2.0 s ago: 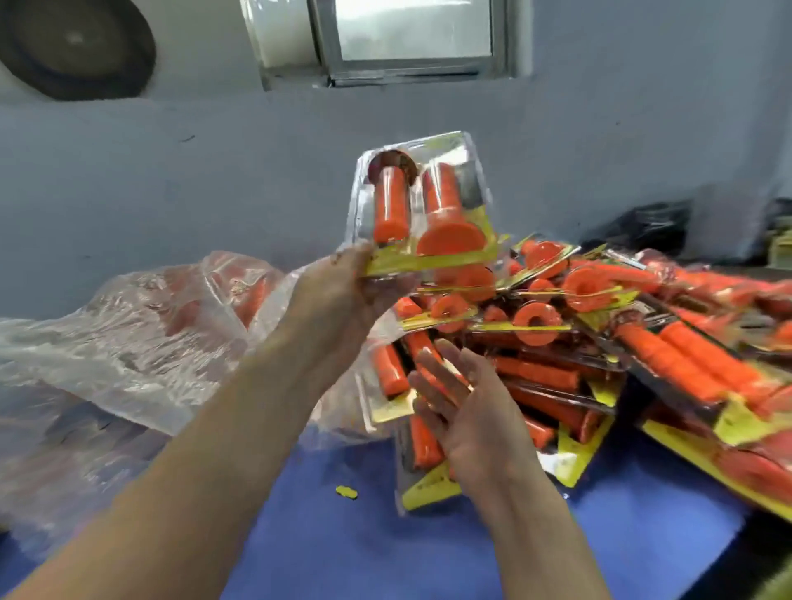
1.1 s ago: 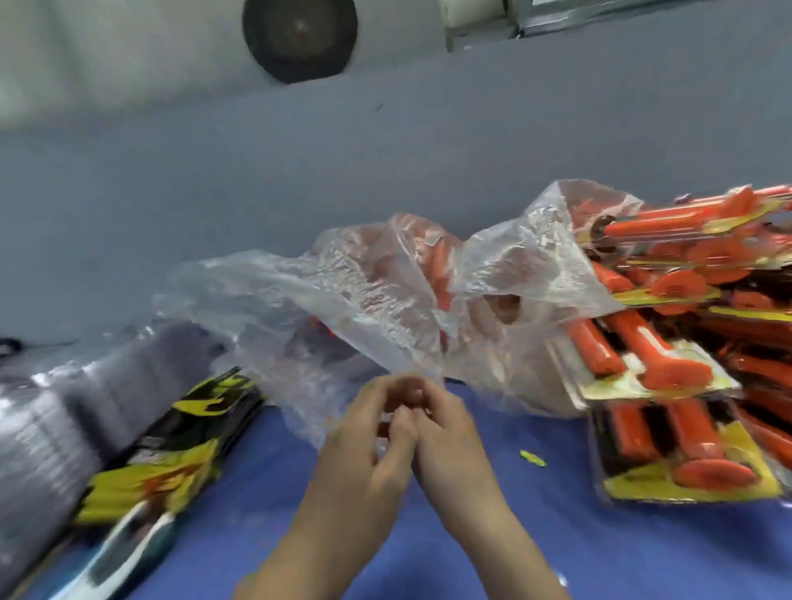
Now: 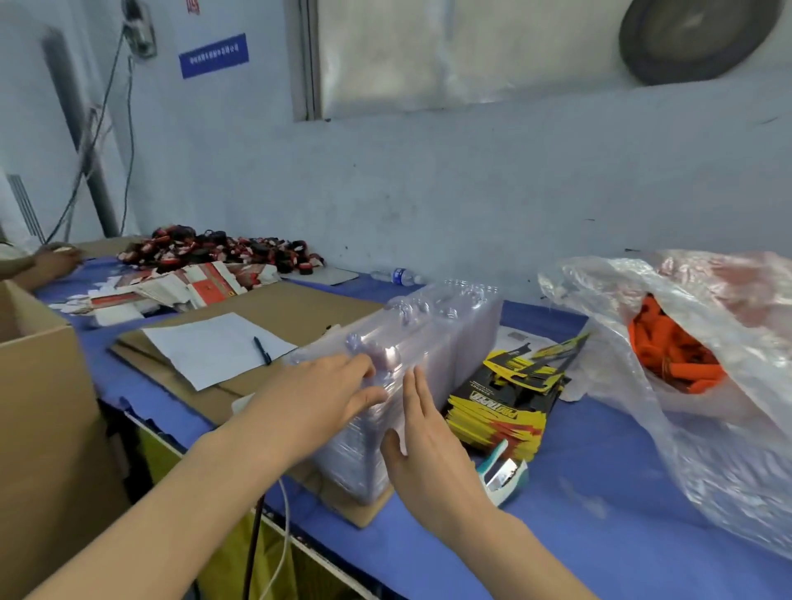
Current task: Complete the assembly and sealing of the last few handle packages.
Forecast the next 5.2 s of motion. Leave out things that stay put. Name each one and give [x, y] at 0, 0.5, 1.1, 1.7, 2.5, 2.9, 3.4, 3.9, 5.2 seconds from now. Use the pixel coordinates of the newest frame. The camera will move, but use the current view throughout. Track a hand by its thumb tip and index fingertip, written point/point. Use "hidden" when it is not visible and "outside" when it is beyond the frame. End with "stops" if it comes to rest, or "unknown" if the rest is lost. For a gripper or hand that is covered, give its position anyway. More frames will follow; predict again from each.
clear plastic clamshell: [365, 340] [365, 344] [402, 128] [767, 351] outside outside stops
black and yellow insert card: [505, 398] [505, 398] [505, 398] [505, 398] [505, 398] [505, 398] [494, 392] [498, 369] [482, 386]
left hand: [390, 385]/[379, 366] [379, 370]/[356, 376] outside [537, 245]/[564, 270] [555, 447]/[554, 469] [540, 429]/[518, 403] [556, 418]/[538, 405] [528, 332]/[523, 350] [575, 375]/[533, 367]
right hand: [387, 424]/[410, 360] [383, 431]/[403, 366] [502, 206]/[539, 138] outside outside [761, 491]/[734, 485] [745, 476]/[714, 472] [719, 463]/[688, 456] [550, 452]/[523, 437]

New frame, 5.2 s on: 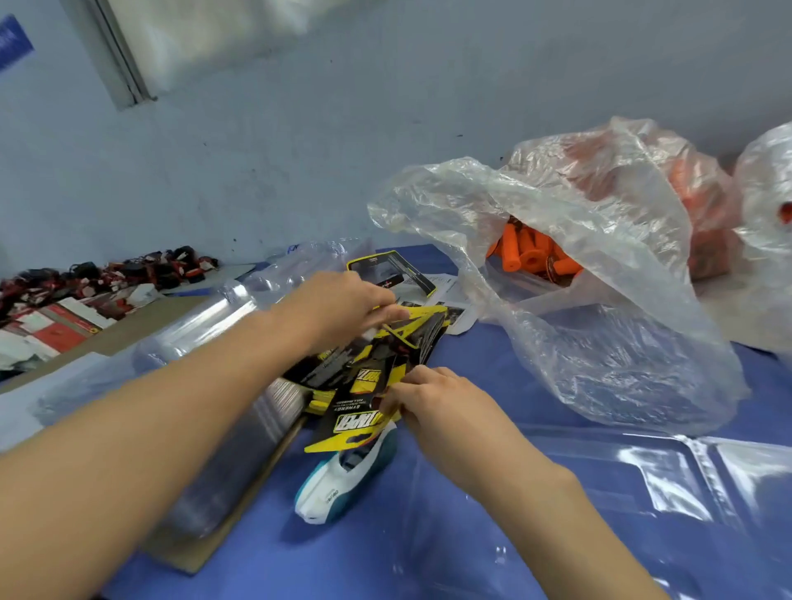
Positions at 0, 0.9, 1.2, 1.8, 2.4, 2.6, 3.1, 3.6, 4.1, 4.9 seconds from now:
clear plastic clamshell: [582, 520] [582, 520] [582, 520] [582, 520] [582, 520] [582, 520] [582, 520] [582, 520] [582, 520] [592, 538]
black and yellow insert card: [332, 353] [329, 222] [339, 234] [530, 395] [581, 396] [542, 419] [527, 474] [541, 497] [545, 514] [566, 534]
left hand: [409, 310]/[374, 314] [332, 80]/[298, 115] [278, 40]/[262, 119] [407, 279]/[426, 331] [480, 388]/[491, 386] [429, 376]/[441, 406] [421, 409]/[410, 458] [437, 434]/[429, 463] [438, 436]/[430, 449] [595, 550]/[582, 480]
right hand: [403, 405]/[374, 397] [410, 394]/[384, 378] [421, 385]/[375, 329] [726, 314]/[632, 317] [741, 356]/[699, 370] [701, 405]/[683, 417] [702, 432]/[683, 389] [694, 435]/[665, 406] [668, 424]/[633, 393] [669, 441]/[655, 445]

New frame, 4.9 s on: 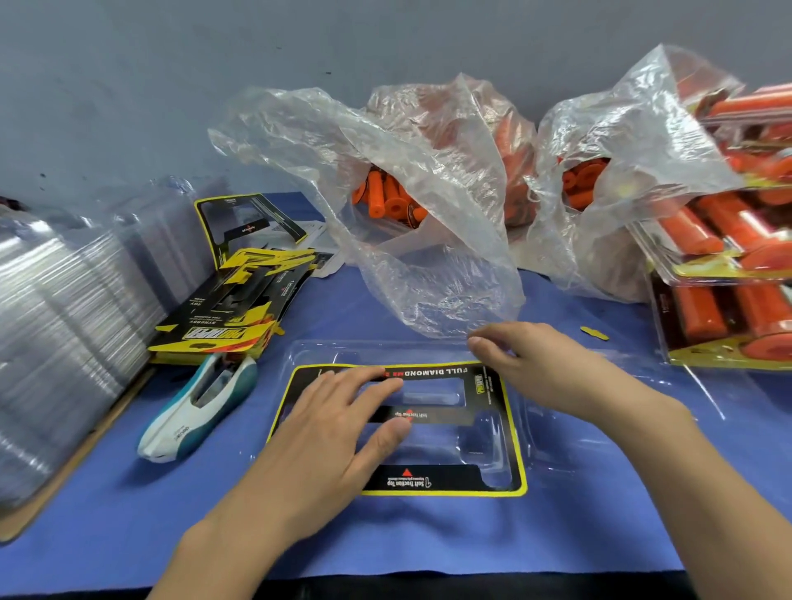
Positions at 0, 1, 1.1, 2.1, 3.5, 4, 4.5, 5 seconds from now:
clear plastic clamshell: [406, 414] [397, 401] [401, 404] [386, 408] [389, 416] stops
black and yellow insert card: [398, 423] [392, 401] [394, 403] [378, 406] [385, 411] stops
left hand: [402, 419]/[407, 377] [371, 373]/[381, 355] [397, 394]/[404, 370] [488, 497]/[486, 472] [265, 350]/[277, 355] [260, 429]/[267, 410] [272, 443]/[275, 409] [275, 443]/[280, 407]
right hand: [470, 340]/[465, 347] [474, 343]/[467, 334] [472, 342]/[468, 336] [481, 341]/[459, 337] [470, 328]/[459, 331] [343, 321]/[331, 304] [289, 376]/[288, 356] [292, 381]/[291, 363]

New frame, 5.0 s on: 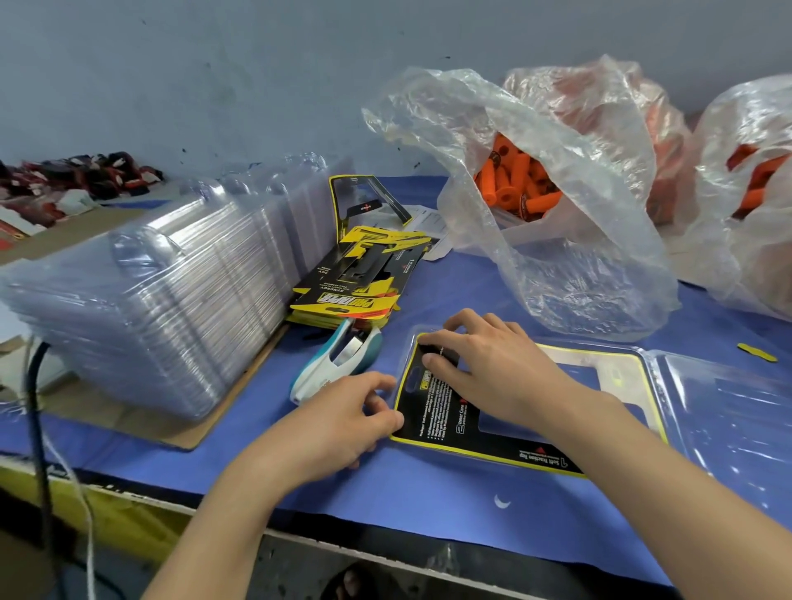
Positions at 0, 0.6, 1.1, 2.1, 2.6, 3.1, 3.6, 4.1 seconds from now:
clear plastic clamshell: [526, 402] [526, 406] [526, 406] [505, 400] [499, 400] [494, 400] [488, 407] [488, 407]
black and yellow insert card: [522, 401] [520, 401] [520, 401] [495, 395] [492, 394] [489, 396] [484, 403] [484, 403]
left hand: [405, 409]/[406, 377] [383, 371]/[384, 356] [519, 366]/[513, 328] [635, 501]/[661, 488] [657, 508]/[672, 475] [679, 520]/[679, 478] [699, 268]/[737, 253] outside
right hand: [426, 354]/[418, 337] [476, 283]/[462, 265] [662, 295]/[609, 279] [658, 344]/[618, 328] [670, 340]/[630, 341] [671, 337]/[626, 340] [704, 263]/[659, 257] [779, 265]/[750, 235]

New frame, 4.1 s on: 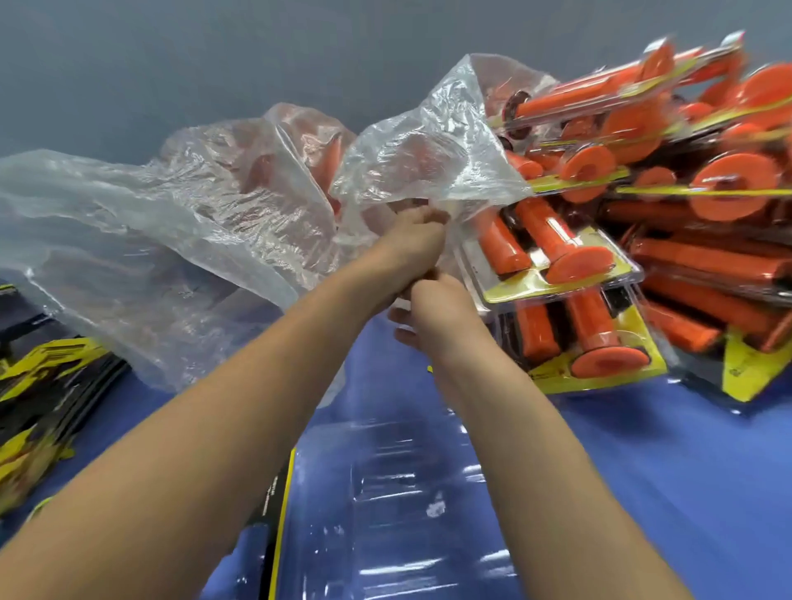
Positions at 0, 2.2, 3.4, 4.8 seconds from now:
orange handlebar grip: hidden [159, 222] [100, 347] [51, 434]
left hand: [429, 236]/[445, 218] [139, 192]/[129, 201] outside outside
right hand: [408, 293]/[393, 265] [216, 320]/[205, 307] [44, 366]/[66, 349] [42, 405]/[119, 399]

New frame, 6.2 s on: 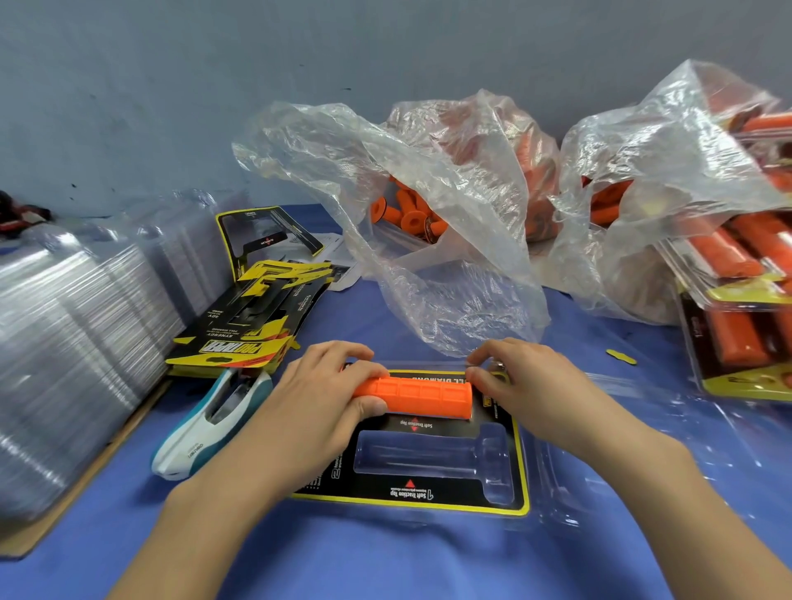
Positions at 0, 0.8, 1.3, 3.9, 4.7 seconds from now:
left hand: [384, 395]/[390, 366] [400, 394]/[409, 374] [342, 353]/[354, 354] unknown

